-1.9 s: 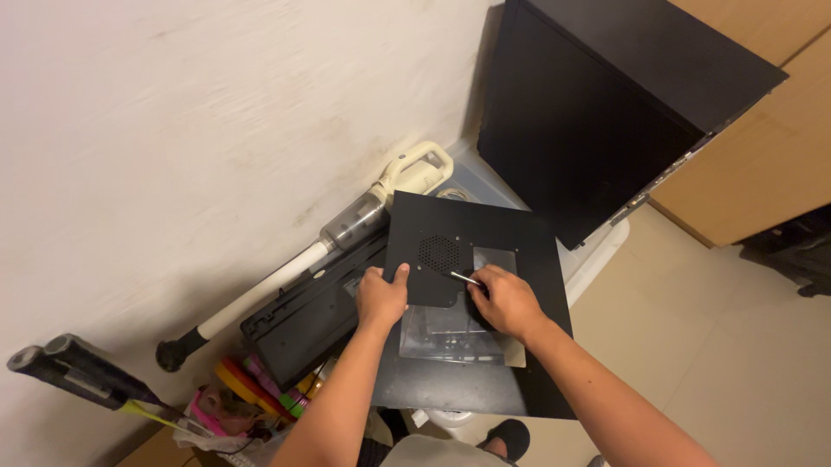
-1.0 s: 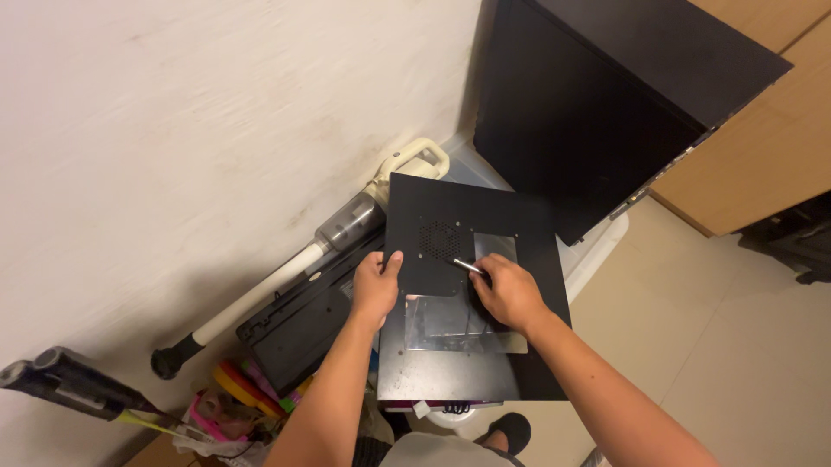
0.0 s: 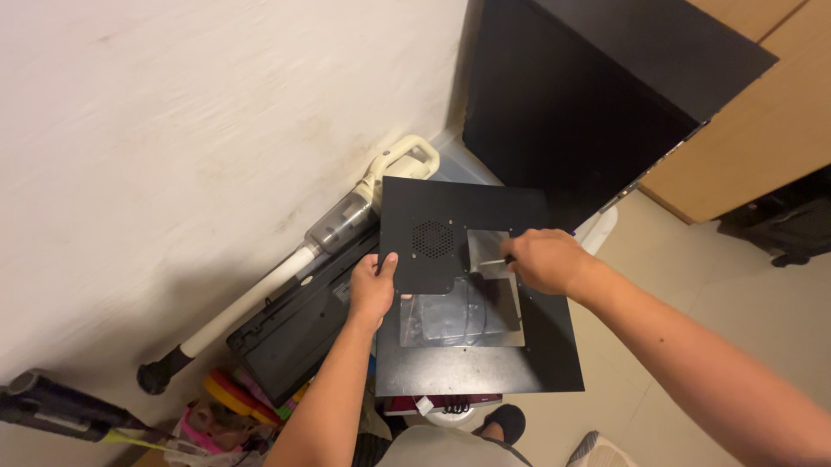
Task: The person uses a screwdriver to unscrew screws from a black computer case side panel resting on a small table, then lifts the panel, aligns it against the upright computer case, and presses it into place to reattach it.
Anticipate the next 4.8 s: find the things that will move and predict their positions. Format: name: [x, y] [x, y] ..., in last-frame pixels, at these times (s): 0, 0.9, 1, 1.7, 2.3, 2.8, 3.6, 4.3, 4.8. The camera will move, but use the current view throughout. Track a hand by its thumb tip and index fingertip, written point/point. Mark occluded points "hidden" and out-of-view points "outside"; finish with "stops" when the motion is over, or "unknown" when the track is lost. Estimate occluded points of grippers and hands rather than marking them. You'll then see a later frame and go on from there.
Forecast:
black-handled screwdriver: [504, 261] [486, 261] [485, 261] [486, 259] [479, 263] [481, 260] [475, 263] stops
right hand: [512, 268]/[513, 259] [500, 259]/[505, 255] [503, 260]/[503, 257] [500, 257]/[497, 253] [497, 262]/[502, 263] [482, 254]/[500, 253] [487, 262]/[495, 258] [496, 256]/[493, 255] [484, 259]/[490, 256]

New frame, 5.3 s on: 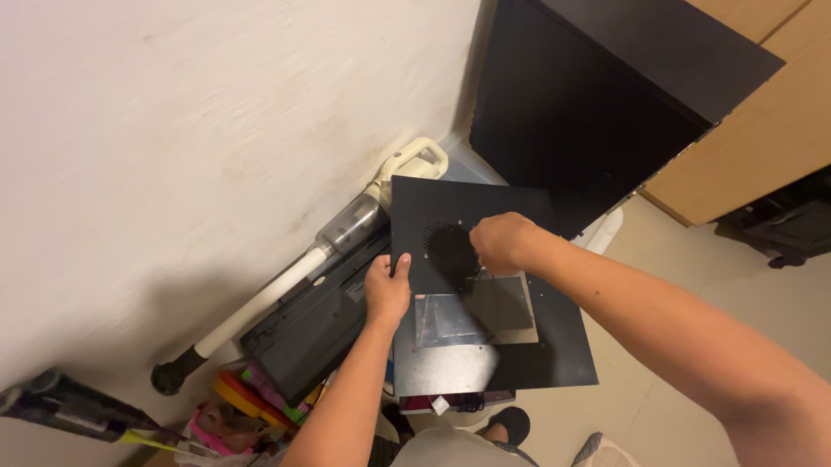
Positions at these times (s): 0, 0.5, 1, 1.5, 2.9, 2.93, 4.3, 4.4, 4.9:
black computer side panel with window: [483, 282] [483, 281] [483, 281] [482, 281] [417, 298] [419, 298] [462, 278] stops
black-handled screwdriver: [482, 266] [482, 266] [482, 267] [482, 267] [512, 291] [511, 291] [410, 295] stops
left hand: [408, 251]/[407, 260] [408, 252]/[407, 260] [407, 251]/[406, 259] [406, 253]/[405, 261] [341, 276]/[344, 283] [342, 275]/[344, 283] [370, 266]/[378, 283] stops
right hand: [490, 260]/[495, 257] [490, 256]/[494, 254] [495, 258]/[494, 254] [492, 263]/[499, 256] [511, 293]/[501, 288] [512, 292]/[501, 288] [404, 306]/[401, 297] [405, 307]/[401, 301] [407, 309]/[408, 301]

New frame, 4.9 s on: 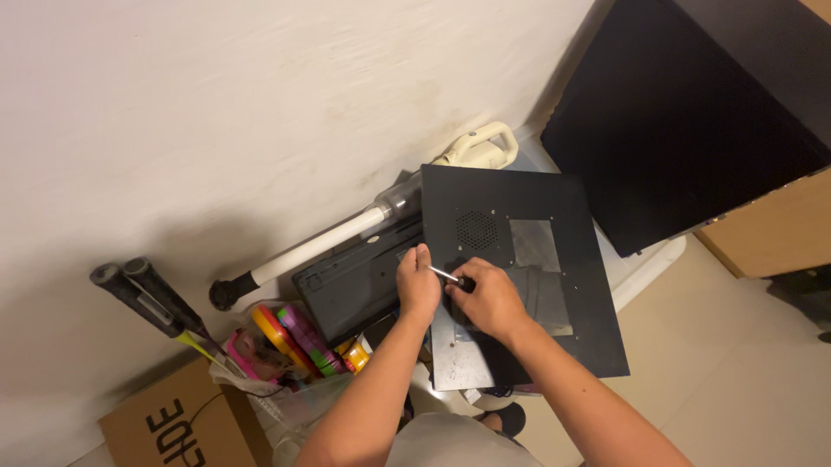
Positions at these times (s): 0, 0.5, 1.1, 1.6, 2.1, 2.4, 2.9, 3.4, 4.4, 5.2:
black computer side panel with window: [514, 272] [515, 272] [515, 271] [516, 272] [514, 272] [513, 272] [514, 274] [512, 272] [511, 272] [468, 274]
black-handled screwdriver: [456, 279] [454, 277] [476, 279] [472, 280] hidden hidden hidden hidden hidden [603, 288]
left hand: [422, 244]/[431, 259] [422, 244]/[430, 261] [424, 242]/[429, 259] [425, 242]/[429, 258] [426, 241]/[432, 257] [427, 241]/[432, 255] [428, 242]/[434, 256] [428, 241]/[433, 256] [427, 240]/[432, 256] [390, 246]/[383, 256]
right hand: [452, 289]/[454, 282] [451, 287]/[455, 281] [490, 289]/[486, 278] [485, 290]/[490, 283] [457, 291]/[466, 275] [453, 292]/[462, 268] [465, 287]/[470, 278] [463, 292]/[477, 280] [464, 290]/[474, 279] [592, 293]/[589, 296]

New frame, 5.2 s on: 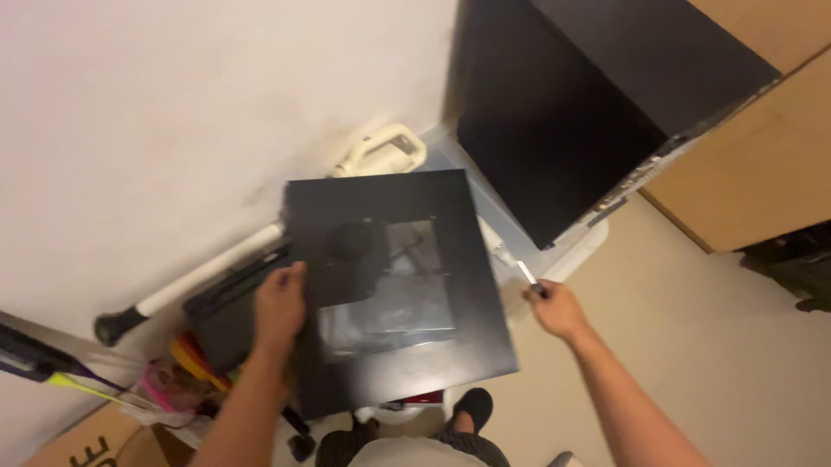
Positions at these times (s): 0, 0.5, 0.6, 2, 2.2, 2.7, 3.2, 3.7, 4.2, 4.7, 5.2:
black computer side panel with window: [390, 280] [363, 288] [364, 287] [406, 277] [408, 274] [411, 274] [410, 276] stops
black-handled screwdriver: [534, 282] [486, 286] [486, 289] [415, 279] [406, 273] [398, 281] [393, 281] [396, 278] [412, 281] [411, 279] hidden
left hand: [299, 260]/[299, 270] [268, 270]/[278, 276] [269, 270]/[279, 276] [315, 263]/[316, 268] [321, 257]/[325, 266] [325, 256]/[326, 261] [326, 258]/[329, 265] [328, 258]/[332, 265] [328, 257]/[333, 265] [327, 254]/[331, 264] [324, 251]/[331, 263]
right hand: [521, 287]/[522, 291] [478, 289]/[477, 279] [479, 290]/[476, 282] [402, 295]/[405, 297] [396, 287]/[398, 289] [395, 290]/[395, 282] [389, 288]/[399, 283] [400, 290]/[404, 278] [427, 288]/[424, 277] [429, 287]/[430, 283] [419, 279]/[420, 281]

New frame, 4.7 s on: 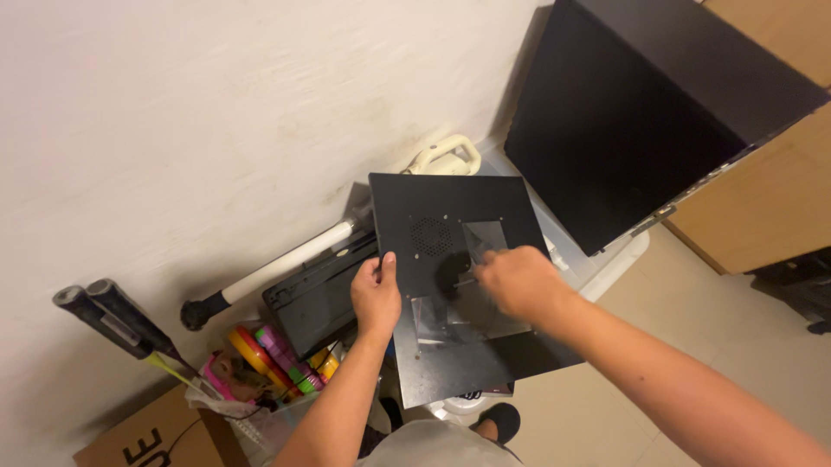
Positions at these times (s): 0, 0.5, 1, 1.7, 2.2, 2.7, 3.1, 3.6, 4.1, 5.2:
black computer side panel with window: [469, 279] [469, 281] [469, 281] [469, 280] [470, 280] [470, 279] [467, 280] [453, 286] [444, 289] [575, 299]
black-handled screwdriver: [475, 278] hidden hidden [462, 278] [464, 274] [466, 273] [487, 271] [562, 265] [546, 278] hidden
left hand: [391, 253]/[391, 264] [390, 250]/[393, 263] [390, 250]/[392, 260] [392, 250]/[392, 261] [392, 249]/[392, 260] [392, 251]/[393, 261] [390, 253]/[390, 262] [373, 265]/[372, 275] [362, 274]/[362, 282] [480, 283]/[483, 300]
right hand: [493, 286]/[493, 282] [484, 278]/[484, 280] [482, 274]/[478, 269] [481, 278]/[477, 270] [479, 276]/[482, 269] [470, 280]/[485, 274] [491, 281]/[496, 269] [557, 261]/[558, 262] [537, 271]/[535, 266] [696, 285]/[673, 287]

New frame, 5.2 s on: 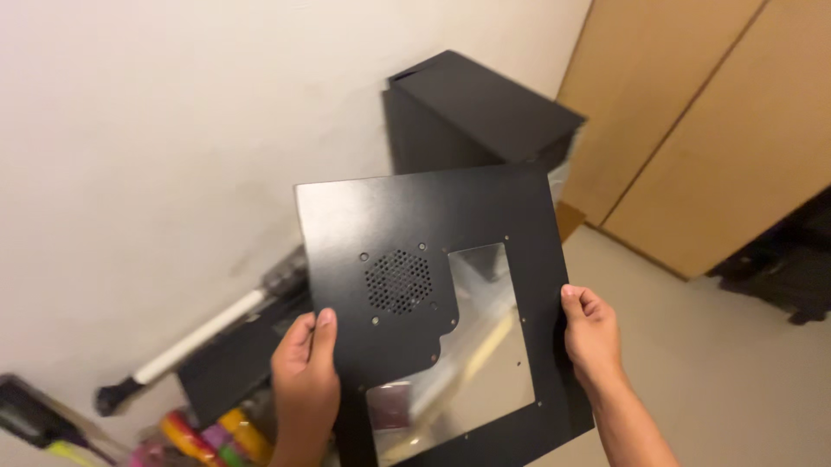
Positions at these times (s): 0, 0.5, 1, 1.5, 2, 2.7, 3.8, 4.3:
black computer side panel with window: [444, 318] [588, 294] [630, 231] [621, 173] [557, 149] [482, 162] [477, 158] [474, 168]
left hand: [328, 313]/[339, 330] [468, 300]/[491, 291] [601, 271]/[596, 257] [553, 241]/[543, 246] [512, 196]/[493, 194] [492, 215]/[470, 224] [467, 223]/[470, 225] [527, 229]/[517, 235]
right hand: [568, 288]/[553, 293] [702, 268]/[683, 269] [754, 204]/[734, 206] [693, 138]/[682, 141] [594, 103]/[581, 109] [508, 105]/[497, 127] [456, 116]/[455, 134] [441, 128]/[432, 143]

